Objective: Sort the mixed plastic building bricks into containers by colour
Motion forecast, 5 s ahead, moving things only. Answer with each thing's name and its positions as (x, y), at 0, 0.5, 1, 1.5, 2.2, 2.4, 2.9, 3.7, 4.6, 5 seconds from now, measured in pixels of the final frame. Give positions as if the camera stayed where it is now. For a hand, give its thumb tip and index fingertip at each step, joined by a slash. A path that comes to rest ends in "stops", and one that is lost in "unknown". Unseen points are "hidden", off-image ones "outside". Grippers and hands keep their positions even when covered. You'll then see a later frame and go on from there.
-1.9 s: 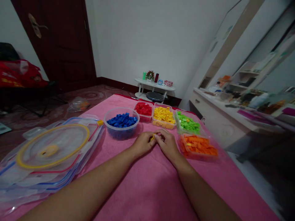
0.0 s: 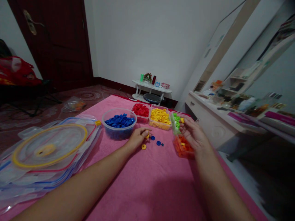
small yellow piece: (182, 120) (154, 133) (150, 133) hidden hidden hidden hidden hidden hidden hidden
blue disc piece: (159, 143) (159, 143) (159, 143) (159, 143) (158, 133) (157, 131) hidden hidden hidden hidden
left hand: (150, 130)/(152, 130) (141, 123)/(149, 125) (144, 124)/(151, 125) (144, 124)/(149, 126) (146, 127)/(148, 126) (146, 126)/(148, 126) (146, 127)/(148, 126) (145, 125)/(148, 125) (146, 124)/(149, 126) (144, 123)/(150, 124)
right hand: (182, 120)/(181, 118) (155, 133)/(154, 130) (151, 137)/(147, 132) (160, 114)/(161, 108) (152, 138)/(150, 137) (158, 134)/(156, 134) (144, 119)/(143, 119) (142, 133)/(143, 133) (159, 114)/(159, 112) (145, 137)/(141, 134)

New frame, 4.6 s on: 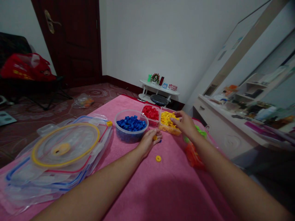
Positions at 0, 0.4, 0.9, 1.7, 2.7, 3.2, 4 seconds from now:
left hand: (158, 129)/(160, 131) (157, 128)/(162, 129) (156, 129)/(158, 129) (161, 138)/(165, 138) (162, 141)/(164, 143) (163, 141)/(165, 143) (164, 140)/(165, 141)
right hand: (172, 119)/(172, 116) (156, 142)/(152, 139) (155, 154)/(158, 150) (158, 149)/(155, 143) (161, 151)/(156, 149) (161, 151)/(155, 148) unknown

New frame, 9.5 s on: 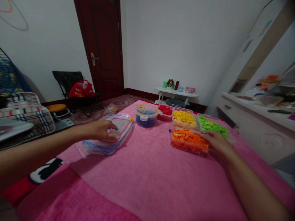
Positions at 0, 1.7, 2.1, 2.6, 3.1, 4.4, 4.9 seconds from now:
rectangular clear lid with pink rim: (113, 129) (111, 127) (109, 120) (128, 119) (169, 122) (197, 140) (211, 156)
clear container of orange bricks: (189, 142) (188, 142) (188, 141) (188, 142) (188, 142) (198, 147) (210, 163)
left hand: (117, 136)/(117, 131) (113, 125)/(113, 124) (112, 108)/(111, 108) (118, 101)/(118, 107) (147, 92)/(152, 106) (178, 130)/(180, 132) (199, 146)/(197, 145)
right hand: (200, 135)/(201, 135) (198, 135)/(199, 135) (198, 135)/(198, 134) (201, 130)/(202, 130) (203, 116)/(201, 106) unknown

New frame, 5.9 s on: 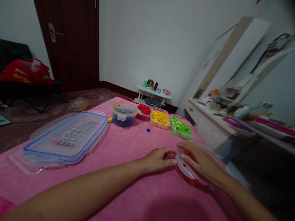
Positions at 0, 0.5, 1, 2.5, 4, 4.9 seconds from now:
rectangular clear lid with pink rim: (196, 163) (217, 178) (219, 185) (219, 176) stops
clear container of orange bricks: (195, 169) (215, 186) (216, 192) (212, 176) stops
clear container of yellow bricks: (159, 118) (159, 118) (159, 118) (154, 124) hidden (113, 136)
left hand: (178, 163)/(179, 157) (174, 163)/(176, 160) (171, 163)/(175, 162) (149, 131)/(145, 119) unknown
right hand: (183, 155)/(178, 146) (200, 169)/(194, 158) (188, 158)/(182, 148) (152, 130)/(153, 132) (167, 119)/(163, 118) (145, 135)/(135, 122)

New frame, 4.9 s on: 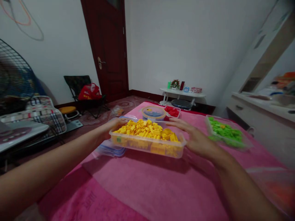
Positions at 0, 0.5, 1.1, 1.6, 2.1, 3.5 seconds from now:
clear container of yellow bricks: (147, 137) (119, 136) (183, 107) (194, 121) (194, 137) (198, 127)
right hand: (177, 138)/(166, 125) (154, 141)/(150, 134) (204, 122)/(206, 112) (220, 131)/(214, 119) (234, 142)/(215, 129) (215, 115)/(223, 102)

